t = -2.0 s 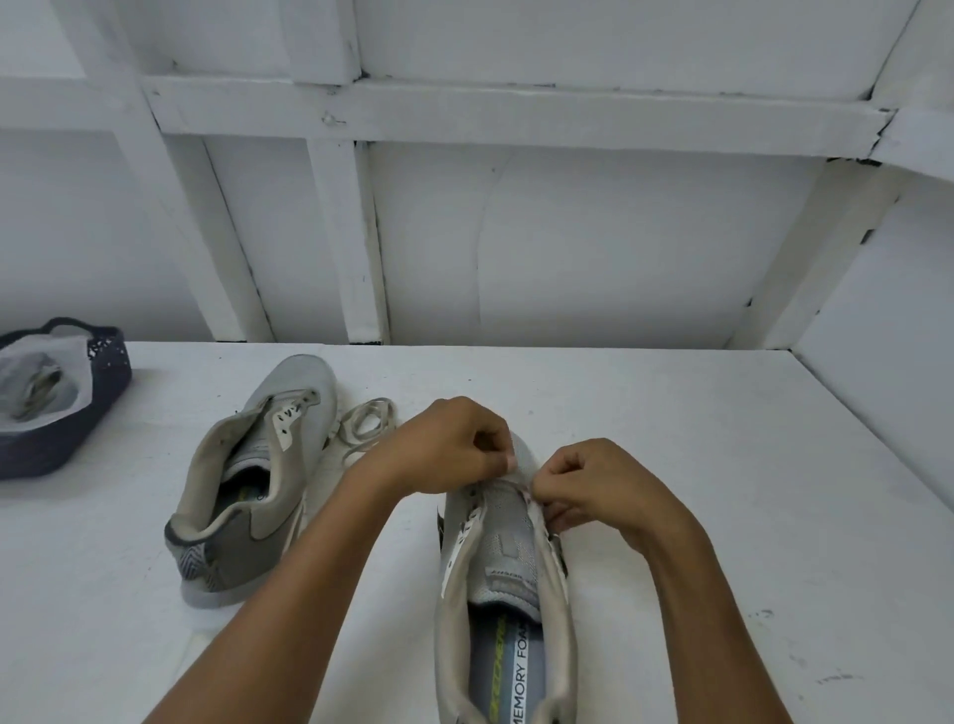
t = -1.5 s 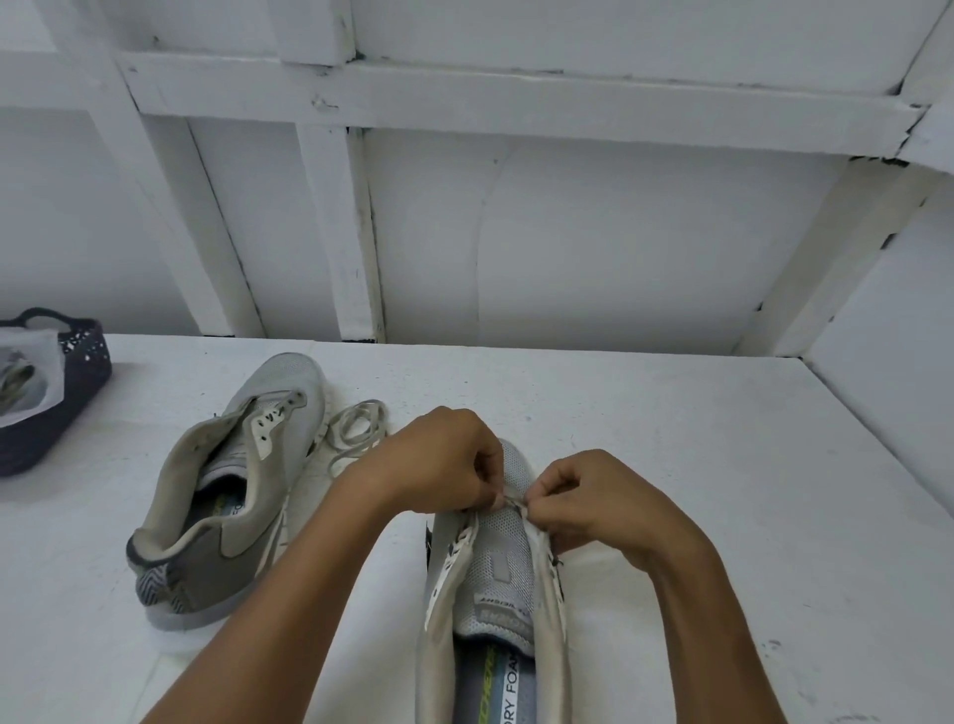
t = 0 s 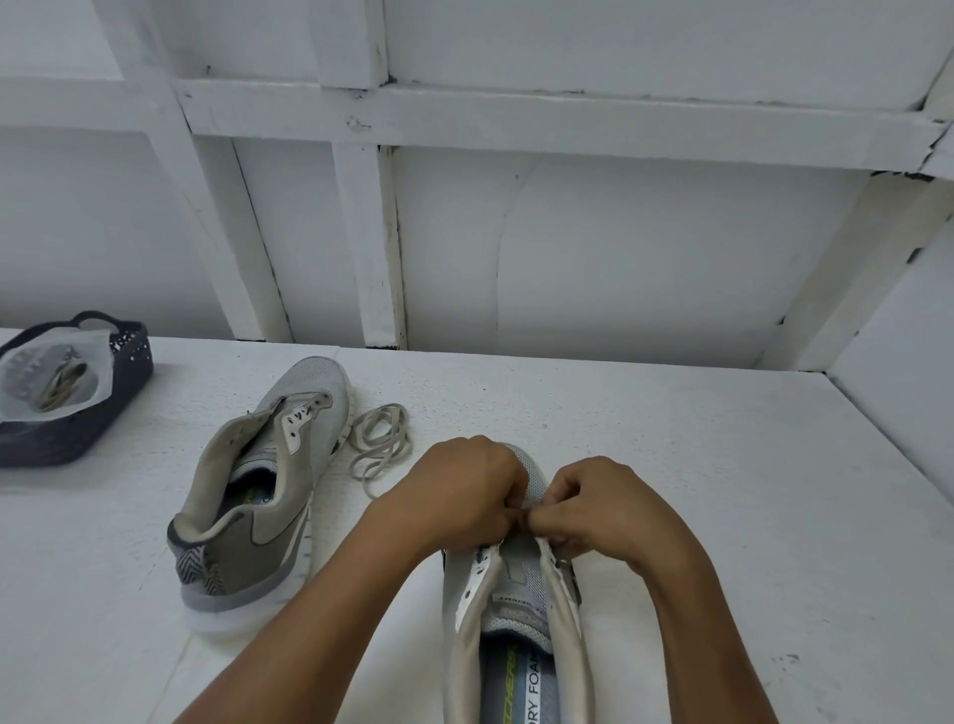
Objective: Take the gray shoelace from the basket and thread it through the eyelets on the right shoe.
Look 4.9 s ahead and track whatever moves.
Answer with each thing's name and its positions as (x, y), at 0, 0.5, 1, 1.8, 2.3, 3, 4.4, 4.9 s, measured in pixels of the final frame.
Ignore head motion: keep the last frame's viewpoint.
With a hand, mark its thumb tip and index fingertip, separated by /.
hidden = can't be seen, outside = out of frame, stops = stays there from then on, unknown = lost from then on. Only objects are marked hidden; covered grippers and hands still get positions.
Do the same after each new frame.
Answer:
gray shoelace: (380, 440) (378, 440) (378, 441) (378, 442) (377, 443) (376, 443) (391, 449) (490, 499)
gray sneaker: (517, 600) (515, 596) (517, 594) (517, 593) (518, 590) (517, 586) (518, 577) (511, 576)
left hand: (513, 502)/(517, 505) (526, 511)/(517, 510) (521, 511)/(516, 512) (521, 516)/(516, 518) (523, 513)/(514, 517) (509, 483)/(515, 484) (488, 464)/(515, 477) (450, 432)/(475, 436)
right hand: (532, 528)/(544, 528) (539, 517)/(542, 532) (552, 522)/(542, 534) (550, 521)/(532, 531) (551, 519)/(535, 537) (590, 462)/(579, 468) (558, 449)/(556, 474) (520, 433)/(507, 427)

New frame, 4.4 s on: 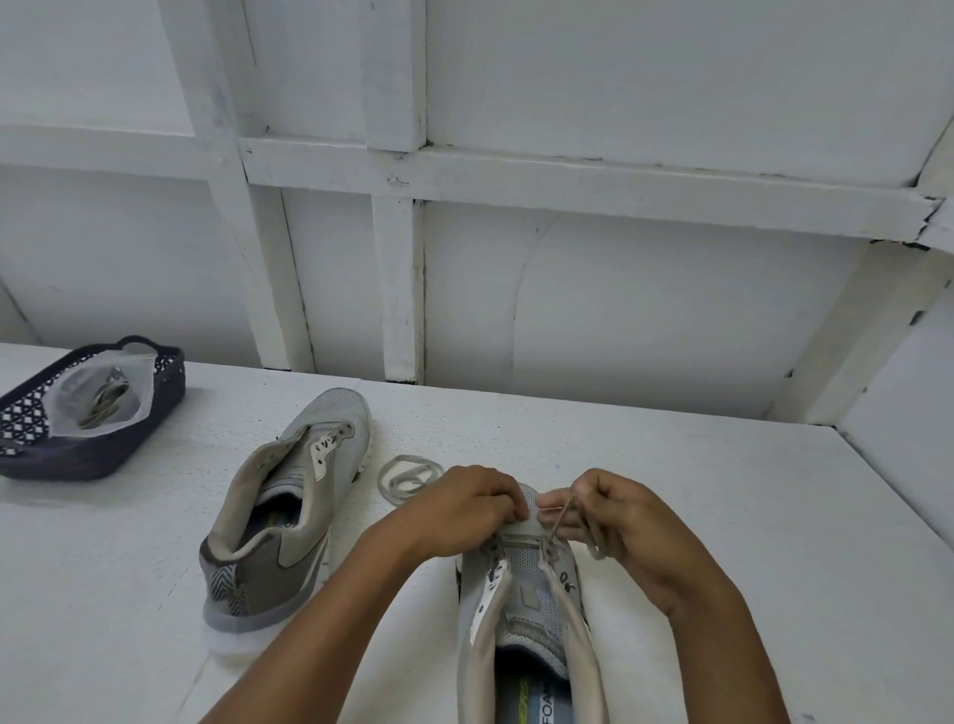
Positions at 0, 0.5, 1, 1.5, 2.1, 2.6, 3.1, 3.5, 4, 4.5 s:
gray shoelace: (411, 481) (505, 535) (461, 517) (469, 515) (489, 472) (491, 474) (497, 473) (518, 482) (495, 472) (486, 473)
left hand: (504, 500)/(529, 515) (468, 467)/(492, 472) (436, 470)/(439, 469) (450, 453)/(459, 458) (506, 404)/(518, 414) (515, 409)/(526, 419) (540, 415)/(539, 411) (556, 447)/(555, 432) (511, 394)/(499, 359) (506, 381)/(503, 390)
right hand: (572, 488)/(569, 513) (536, 471)/(523, 464) (546, 465)/(539, 421) (554, 425)/(543, 400) (581, 392)/(577, 380) (562, 410)/(549, 402) (528, 465)/(532, 452) (562, 408)/(551, 405) (555, 425)/(552, 412) (520, 441)/(511, 428)

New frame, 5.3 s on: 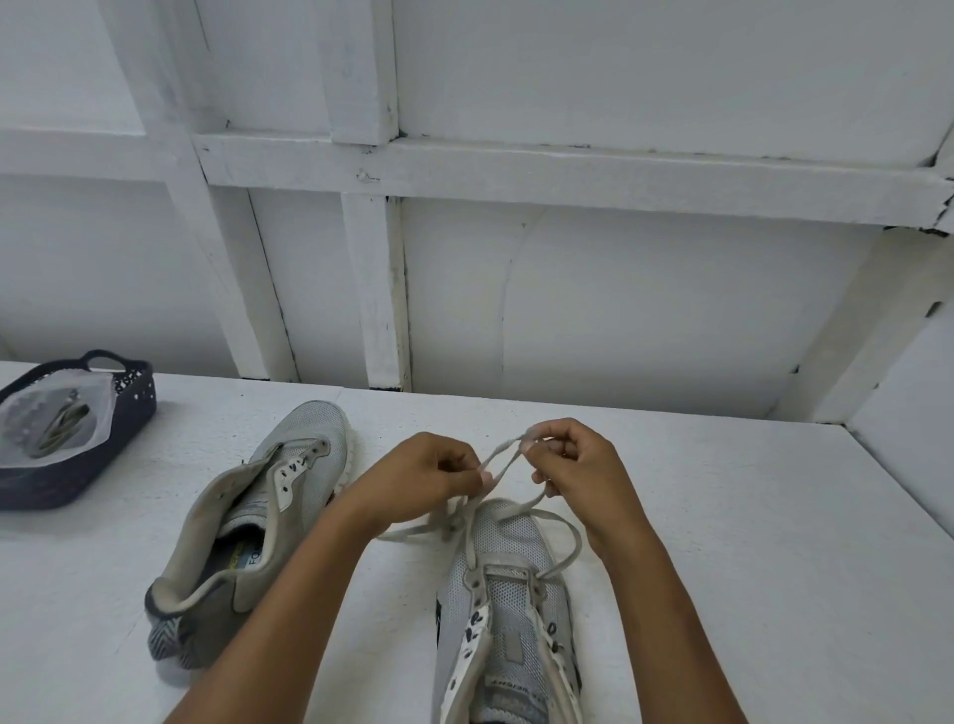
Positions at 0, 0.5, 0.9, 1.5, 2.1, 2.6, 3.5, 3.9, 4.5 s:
gray shoelace: (471, 511) (473, 501) (461, 502) (465, 507) (470, 491) (468, 492) (490, 496) (488, 491) (502, 492)
left hand: (492, 478)/(480, 494) (460, 423)/(467, 440) (419, 400)/(424, 412) (430, 425)/(452, 415) (447, 420)/(471, 372) (447, 418)/(475, 376) (498, 450)/(505, 438) (507, 438)/(504, 448) (510, 435)/(506, 446)
right hand: (525, 445)/(523, 440) (473, 464)/(507, 466) (506, 491)/(504, 499) (523, 449)/(517, 448) (469, 464)/(467, 467) (462, 462)/(461, 456) (507, 423)/(514, 450) (516, 416)/(512, 437) (540, 413)/(535, 413)

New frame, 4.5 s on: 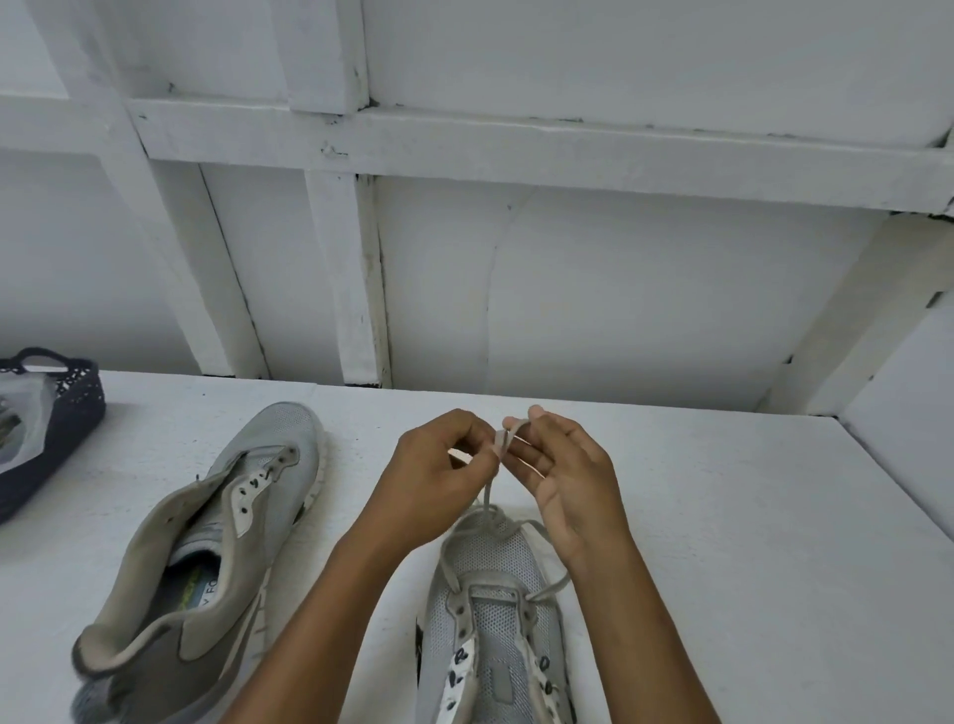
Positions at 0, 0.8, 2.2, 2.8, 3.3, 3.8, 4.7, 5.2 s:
gray shoelace: (489, 505) (493, 499) (455, 501) (458, 500) (473, 509) (483, 519) (481, 506) (484, 504)
left hand: (497, 442)/(492, 455) (478, 416)/(479, 436) (468, 379)/(471, 396) (455, 391)/(459, 411) (463, 407)/(464, 426) (477, 455)/(508, 426) (474, 421)/(482, 401) (511, 415)/(515, 447)
right hand: (529, 416)/(523, 416) (495, 433)/(512, 422) (465, 429)/(417, 464) (454, 430)/(401, 473) (488, 429)/(453, 463) (492, 436)/(473, 463) (492, 439)/(475, 466) (493, 437)/(475, 471)

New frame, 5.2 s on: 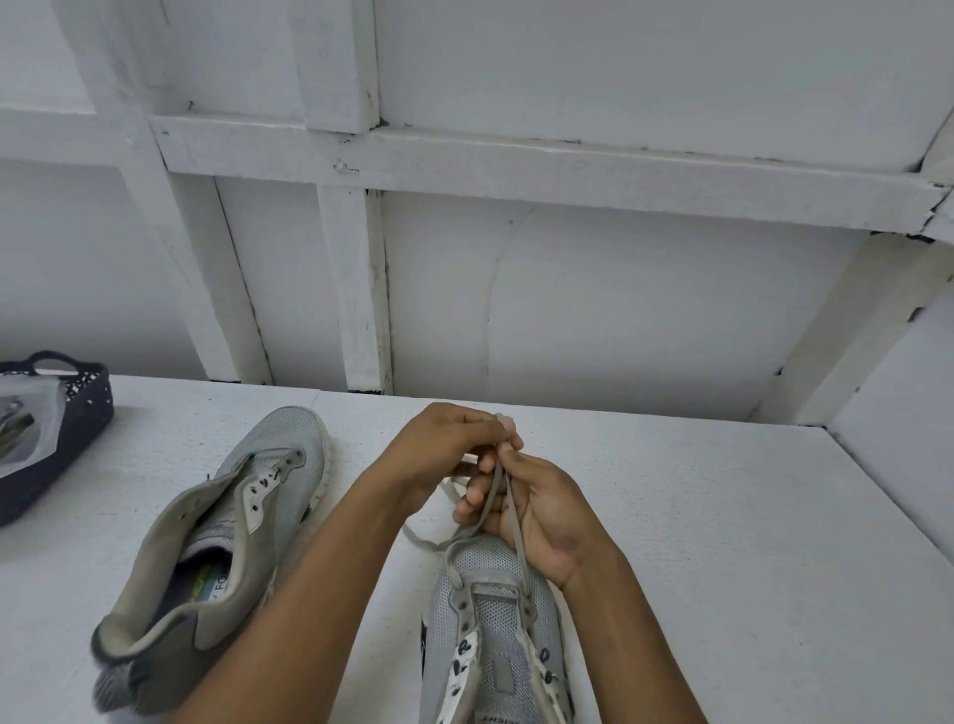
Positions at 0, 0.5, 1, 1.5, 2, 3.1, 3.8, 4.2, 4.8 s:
gray shoelace: (486, 505) (487, 489) (493, 485) (504, 486) (491, 494) (505, 464) (485, 494) (508, 499) (482, 506)
left hand: (512, 420)/(516, 451) (512, 399)/(518, 421) (511, 389)/(518, 411) (523, 404)/(521, 443) (521, 450)/(515, 467) (504, 401)/(508, 428) (450, 414)/(452, 438) (510, 527)/(466, 526) (432, 526)/(440, 494)
right hand: (494, 440)/(478, 473) (492, 448)/(469, 473) (495, 456)/(473, 472) (517, 449)/(496, 464) (492, 462)/(474, 480) (489, 460)/(466, 453) (564, 458)/(542, 466) (524, 583)/(543, 577) (559, 563)/(545, 577)

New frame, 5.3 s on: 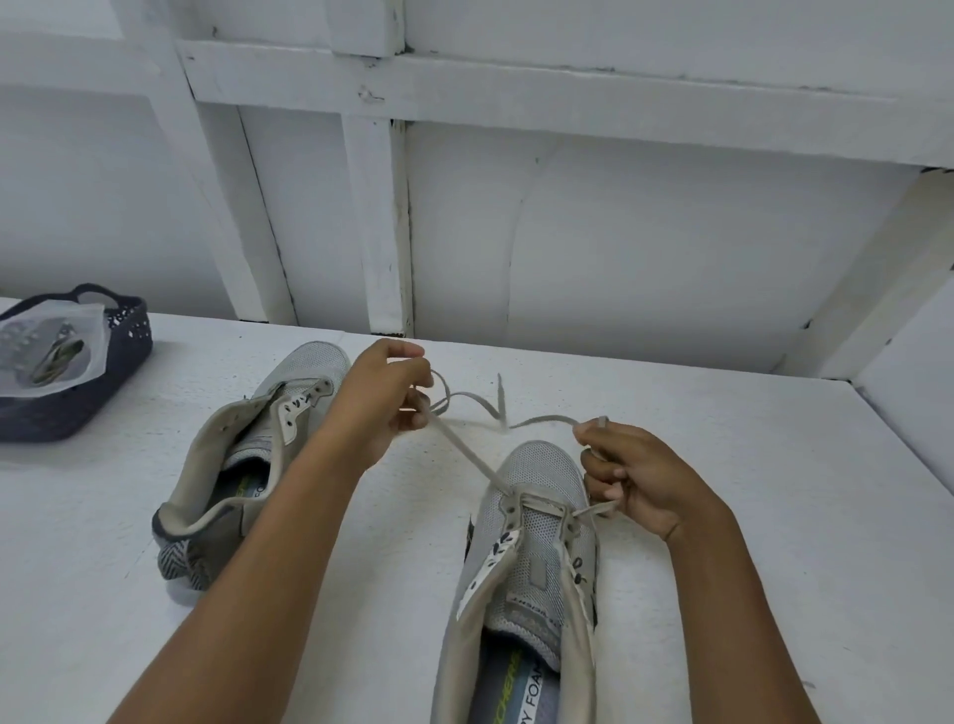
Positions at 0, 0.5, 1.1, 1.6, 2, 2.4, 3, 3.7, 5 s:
gray shoelace: (470, 448) (458, 455) (472, 468) (483, 468) (516, 427) (528, 418) (518, 392) (517, 419) (534, 423)
gray sneaker: (528, 582) (538, 537) stops
left hand: (422, 378)/(425, 355) (451, 384)/(447, 395) (508, 393)/(491, 387) (540, 346)/(535, 326) (549, 326)/(532, 309) (552, 332)/(531, 315) (547, 330)/(537, 316) (520, 257)/(521, 287) (522, 378)/(528, 375)
right hand: (574, 432)/(596, 447) (591, 427)/(603, 453) (530, 423)/(530, 419) (566, 343)/(559, 344) (557, 322)/(546, 324) (554, 317)/(543, 318) (549, 320)/(538, 324) (537, 319)/(520, 346) (556, 327)/(548, 345)

